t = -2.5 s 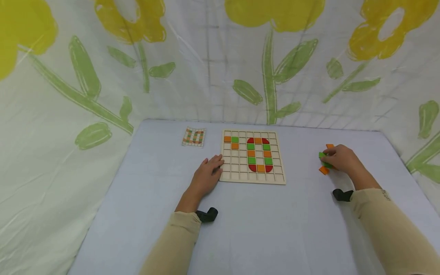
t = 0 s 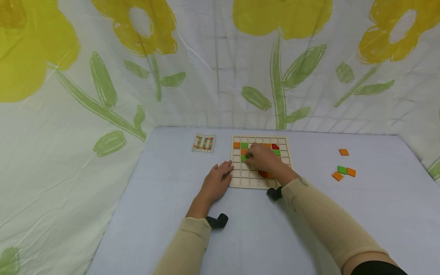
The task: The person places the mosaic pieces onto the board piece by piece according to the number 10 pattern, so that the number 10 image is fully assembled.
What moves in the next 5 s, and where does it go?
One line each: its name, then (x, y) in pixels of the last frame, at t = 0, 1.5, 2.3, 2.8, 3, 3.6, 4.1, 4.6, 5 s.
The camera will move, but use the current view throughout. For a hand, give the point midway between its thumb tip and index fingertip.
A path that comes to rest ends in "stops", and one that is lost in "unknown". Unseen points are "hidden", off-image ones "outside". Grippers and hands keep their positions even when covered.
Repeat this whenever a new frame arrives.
orange square mosaic tile: (344, 152) hidden (323, 159) (276, 155) (257, 160) (246, 165) stops
right hand: (242, 160) (324, 154) (320, 159) (273, 157) (254, 162) (243, 166) (245, 166) (285, 165) (325, 171)

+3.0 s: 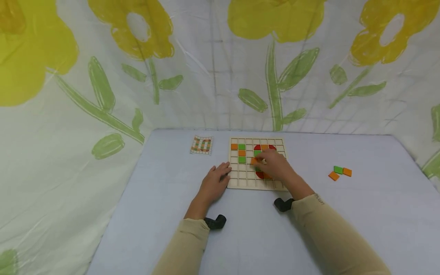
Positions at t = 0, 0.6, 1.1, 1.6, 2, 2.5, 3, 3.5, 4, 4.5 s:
orange square mosaic tile: (254, 161) (244, 166) stops
green square mosaic tile: (338, 170) (338, 170) (338, 170) (338, 170) (338, 170) (334, 171) (329, 174) (322, 176) (319, 177) (293, 170)
orange square mosaic tile: (334, 176) (334, 176) (334, 176) (334, 176) (334, 176) (331, 176) (320, 176) (313, 177) (309, 179) (309, 179)
right hand: (251, 162) (240, 167) (242, 167) (282, 165) (321, 171) (330, 176) (319, 176) (313, 178) (309, 180) (287, 173)

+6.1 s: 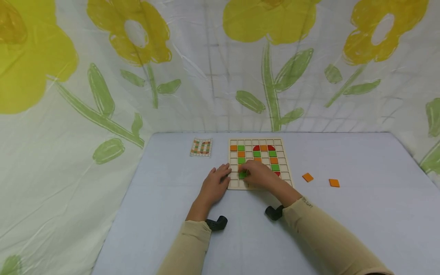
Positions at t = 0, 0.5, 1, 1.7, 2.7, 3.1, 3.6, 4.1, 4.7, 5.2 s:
orange square mosaic tile: (308, 177) (308, 177) (308, 177) (304, 177) (277, 172) (252, 175) stops
orange square mosaic tile: (334, 183) (334, 183) (334, 183) (334, 183) (334, 183) (334, 183) (334, 183) (334, 183) (323, 182) (317, 182)
right hand: (239, 177) (271, 172) (316, 179) (300, 178) (274, 173) (250, 178) (248, 178) (252, 176) (300, 173) (313, 183)

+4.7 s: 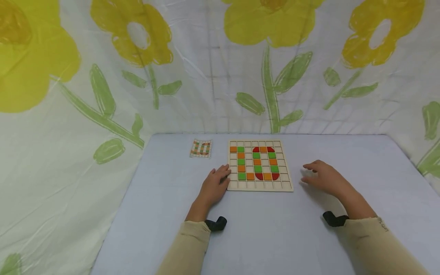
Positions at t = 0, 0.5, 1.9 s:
orange square mosaic tile: (317, 182) (315, 182) (235, 175)
right hand: (299, 174) (312, 184) (230, 178)

